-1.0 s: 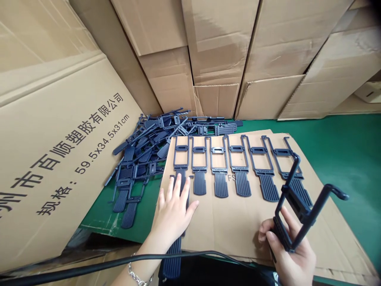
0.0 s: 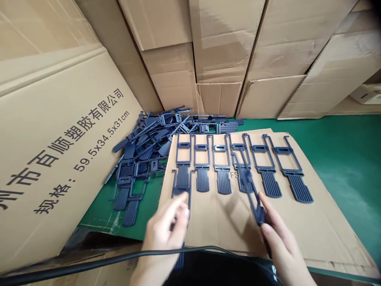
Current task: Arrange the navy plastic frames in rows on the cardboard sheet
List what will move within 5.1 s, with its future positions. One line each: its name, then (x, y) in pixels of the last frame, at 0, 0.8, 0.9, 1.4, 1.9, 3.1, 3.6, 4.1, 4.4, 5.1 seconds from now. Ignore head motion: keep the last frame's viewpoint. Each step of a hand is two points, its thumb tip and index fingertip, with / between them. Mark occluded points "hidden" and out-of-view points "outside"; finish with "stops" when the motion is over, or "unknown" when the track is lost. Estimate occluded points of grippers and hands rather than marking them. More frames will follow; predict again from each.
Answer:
navy plastic frame: (262, 217) (217, 224) (215, 224) (214, 212) (227, 197) hidden outside outside (258, 271) (210, 220)
left hand: (182, 208)/(185, 193) (209, 229)/(202, 207) (205, 230)/(194, 205) (210, 239)/(201, 208) (232, 237)/(212, 188) unknown

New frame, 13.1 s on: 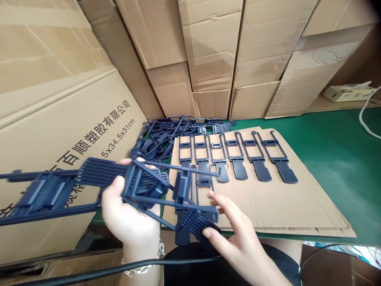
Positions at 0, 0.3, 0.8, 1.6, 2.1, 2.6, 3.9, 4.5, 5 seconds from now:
navy plastic frame: hidden hidden hidden hidden hidden (207, 237) (272, 197) (347, 207) (282, 214)
bunch of navy plastic frames: (122, 189) (145, 199) (155, 205) (163, 205) (180, 202) (142, 177) (116, 205) (110, 206) (114, 206)
left hand: (120, 178)/(122, 151) (146, 190)/(154, 167) (155, 197)/(160, 181) (144, 199)/(167, 180) (166, 181)/(174, 173) (132, 169)/(137, 164) (111, 199)/(114, 197) (105, 201)/(108, 196) (111, 201)/(114, 197)
right hand: (208, 228)/(209, 196) (208, 250)/(198, 235) (213, 251)/(198, 234) (228, 242)/(213, 225) (230, 231)/(212, 216) (232, 233)/(215, 224) (278, 198)/(269, 189) (369, 210)/(329, 190) (304, 218)/(262, 195)

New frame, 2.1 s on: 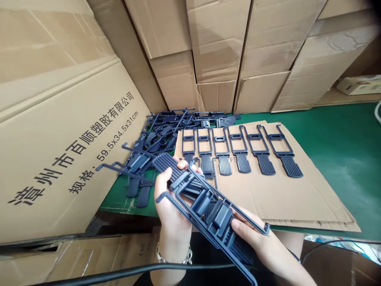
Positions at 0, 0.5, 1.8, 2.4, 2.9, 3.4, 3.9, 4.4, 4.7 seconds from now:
navy plastic frame: hidden (208, 222) (274, 188) (351, 198) (283, 202) (248, 190) (234, 191) (231, 194) (230, 194)
bunch of navy plastic frames: (182, 189) (145, 164) (120, 191) (114, 192) (119, 192) (119, 190) (121, 191) stops
left hand: (168, 168)/(177, 161) (135, 155)/(139, 151) (116, 184)/(118, 183) (110, 187)/(112, 183) (116, 187)/(119, 183) (114, 185)/(118, 180) (116, 185)/(121, 181) (119, 184)/(123, 180) (120, 184)/(123, 181)
right hand: (230, 217)/(213, 203) (232, 219)/(215, 211) (280, 188)/(271, 181) (375, 201)/(333, 182) (306, 207)/(264, 185) (241, 190)/(250, 183) (229, 189)/(240, 191) (225, 193)/(238, 191) (224, 192)/(239, 186)

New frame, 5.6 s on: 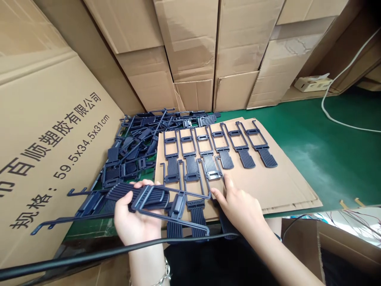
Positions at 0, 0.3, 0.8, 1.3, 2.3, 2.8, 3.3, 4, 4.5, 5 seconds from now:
navy plastic frame: hidden hidden (189, 192) (234, 200) (247, 151) (278, 151) (258, 193) (244, 189) (231, 199) (231, 200)
bunch of navy plastic frames: (128, 200) (134, 188) (124, 187) (118, 188) (167, 186) (123, 191) (77, 196) (98, 188) (151, 206) (181, 225)
left hand: (132, 192)/(133, 187) (149, 179)/(145, 176) (161, 179)/(164, 172) (158, 207)/(160, 189) (201, 222)/(206, 179) unknown
right hand: (215, 186)/(226, 175) (227, 178)/(222, 169) (216, 209)/(208, 182) (273, 234)/(238, 214) (230, 176)/(231, 163) (268, 145)/(259, 143) (250, 197)/(262, 184) (241, 195)/(236, 188) (233, 218)/(220, 185) (235, 219)/(221, 185)

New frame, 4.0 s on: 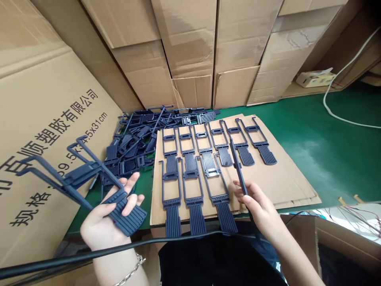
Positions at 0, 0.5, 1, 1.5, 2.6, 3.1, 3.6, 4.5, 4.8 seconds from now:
navy plastic frame: (243, 187) (229, 197) (230, 197) (224, 202) (241, 192) (241, 192) (238, 192) stops
bunch of navy plastic frames: (95, 187) (150, 203) (180, 222) (179, 222) (118, 206) (119, 204) (121, 204) (115, 204) (113, 197)
left hand: (113, 204)/(123, 183) (159, 220)/(163, 197) (164, 239)/(178, 209) (165, 238)/(176, 206) (137, 212)/(134, 195) (139, 210)/(138, 201) (138, 213)/(137, 201) (140, 214)/(145, 201) (136, 216)/(143, 200)
right hand: (240, 192)/(234, 185) (231, 215)/(218, 182) (233, 216)/(220, 183) (224, 216)/(215, 187) (237, 194)/(246, 182) (234, 193)/(244, 184) (232, 191)/(245, 174) (234, 194)/(246, 182) (232, 193)/(245, 182)

